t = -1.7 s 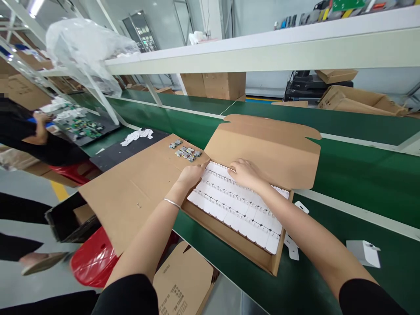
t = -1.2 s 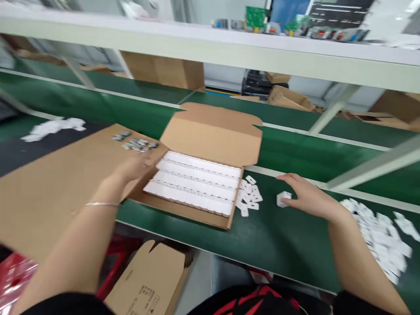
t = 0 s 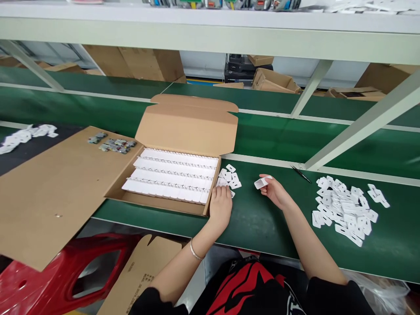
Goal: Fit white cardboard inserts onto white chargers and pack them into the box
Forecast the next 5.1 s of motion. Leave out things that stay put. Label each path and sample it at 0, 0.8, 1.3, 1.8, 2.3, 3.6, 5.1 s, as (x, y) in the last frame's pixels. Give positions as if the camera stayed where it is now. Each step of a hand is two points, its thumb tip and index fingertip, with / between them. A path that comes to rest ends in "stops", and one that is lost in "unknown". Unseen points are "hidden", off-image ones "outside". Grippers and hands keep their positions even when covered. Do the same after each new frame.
white charger shell: (261, 183) (278, 178) (269, 178) (253, 176) (264, 202) (261, 182) (263, 185)
grey circuit board module: hidden (268, 196) (268, 196) (265, 196) (284, 182) (281, 186) (274, 188)
left hand: (227, 197)/(231, 184) (268, 188)/(264, 172) (272, 185)/(267, 175) (256, 176)/(250, 171) (262, 210)/(267, 202) (260, 189)/(267, 176) (261, 191)/(272, 180)
right hand: (264, 178)/(260, 176) (276, 178)/(275, 171) (274, 180)/(272, 175) (264, 201)/(261, 193) (282, 186)/(282, 180) (276, 192)/(278, 180) (271, 194)/(271, 182)

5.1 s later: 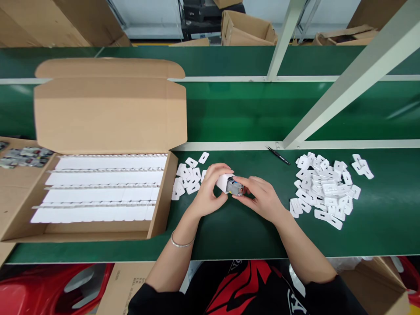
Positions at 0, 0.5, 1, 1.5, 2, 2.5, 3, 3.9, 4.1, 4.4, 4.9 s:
left hand: (225, 188)/(235, 174) (224, 188)/(235, 173) (224, 190)/(235, 174) (225, 191)/(235, 175) (225, 192)/(235, 175) (227, 192)/(235, 175) (233, 193)/(234, 178) (226, 191)/(234, 178) stops
right hand: (234, 194)/(231, 179) (235, 194)/(232, 179) (236, 194)/(234, 178) (237, 192)/(235, 178) (235, 193)/(233, 178) (233, 196)/(230, 171) (239, 194)/(232, 172) (233, 203)/(233, 186) (233, 202)/(232, 185) stops

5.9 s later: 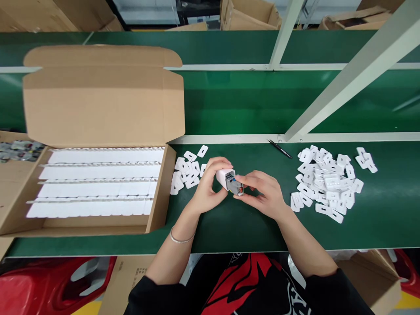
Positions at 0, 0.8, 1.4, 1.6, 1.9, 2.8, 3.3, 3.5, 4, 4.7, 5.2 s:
white charger shell: (224, 178) (225, 179) (223, 178) (224, 178) (224, 177) (236, 180) (230, 169) (217, 166) (222, 169) (231, 177) (237, 182)
grey circuit board module: (235, 186) (236, 184) (239, 178) (239, 177) (239, 176) (238, 179) (231, 169) (217, 165) (222, 169) (232, 177) (237, 182)
left hand: (230, 183)/(232, 169) (230, 184)/(235, 169) (229, 186)/(234, 168) (230, 185)/(234, 167) (232, 185)/(234, 166) (242, 186)/(242, 168) (235, 177)/(232, 162) (229, 173)/(215, 161) (225, 172)/(225, 165) (225, 173)/(233, 174) (224, 179)/(238, 178)
right hand: (234, 194)/(233, 178) (235, 194)/(235, 177) (239, 185)/(237, 168) (238, 186)/(237, 168) (237, 185)/(237, 168) (239, 176)/(237, 176) (243, 166)/(238, 171) (236, 183)/(242, 178) (239, 180)/(241, 174) (303, 172)/(305, 167) (277, 179)/(275, 176)

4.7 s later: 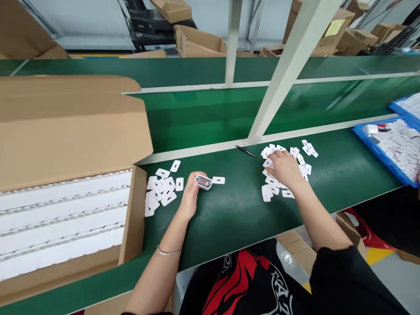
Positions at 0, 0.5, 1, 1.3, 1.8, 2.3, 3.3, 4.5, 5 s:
white charger shell: (203, 182) (210, 185) (208, 184) (206, 182) (198, 185) (207, 182) (205, 182) (183, 173) (193, 169)
white slotted cover plate: hidden (243, 173) (231, 169) (212, 178) (199, 186) (207, 186) (204, 188) (179, 176) (193, 173)
white charger with prongs: hidden hidden hidden hidden hidden hidden (155, 137) (203, 130) (211, 151)
left hand: (197, 179)/(205, 179) (196, 184)/(211, 182) (196, 182)/(210, 180) (194, 183)/(207, 180) (194, 184)/(201, 179) (199, 180)/(210, 176) (193, 182)/(207, 175) (169, 173)/(184, 168) (185, 174)/(191, 164)
right hand: (266, 165)/(267, 161) (247, 176)/(245, 174) (233, 171)/(232, 172) (214, 174)/(214, 174) (200, 177)/(202, 178) (210, 175)/(208, 178) (205, 184)/(206, 179) (207, 140)/(203, 123) (208, 155)/(208, 148)

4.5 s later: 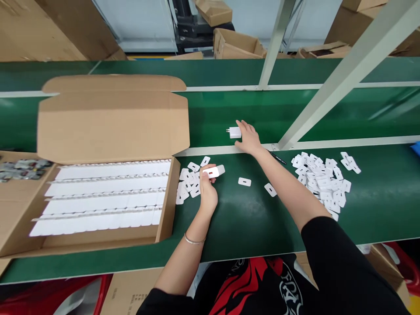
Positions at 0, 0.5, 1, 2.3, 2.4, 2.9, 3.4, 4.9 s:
white charger shell: (215, 171) (225, 169) (239, 174) (237, 178) (239, 179) (237, 177) (235, 176) (217, 171)
white slotted cover plate: (211, 173) (225, 173) hidden (238, 185) (240, 186) (238, 183) hidden hidden
white charger with prongs: (234, 132) (241, 153) stops
left hand: (203, 169)/(215, 167) (219, 173)/(223, 164) (235, 180)/(234, 168) (230, 180)/(233, 173) (232, 181)/(234, 174) (226, 176)/(232, 169) (226, 173)/(232, 164) (226, 182)/(219, 165)
right hand: (237, 142)/(235, 125) (238, 157)/(239, 150) (244, 178)/(242, 170) (238, 181)/(239, 174) (240, 180)/(240, 174) (235, 185)/(238, 170) (237, 183)/(236, 168) (230, 189)/(233, 169)

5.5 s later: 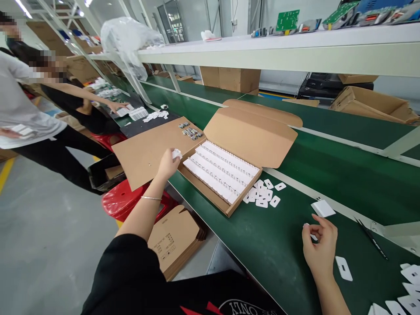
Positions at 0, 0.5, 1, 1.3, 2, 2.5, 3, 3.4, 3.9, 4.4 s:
white charger shell: (177, 154) (183, 154) (181, 156) (183, 155) (181, 158) (181, 158) (182, 159) (183, 159) (185, 160) hidden
left hand: (178, 157)/(176, 150) (183, 157)/(183, 152) (180, 160)/(180, 156) (181, 159)/(182, 153) (179, 162)/(181, 158) (181, 160)/(180, 155) unknown
right hand: (304, 224)/(308, 217) (304, 223)/(306, 217) (302, 223)/(303, 217) (300, 223)/(301, 216) (297, 223)/(297, 216) stops

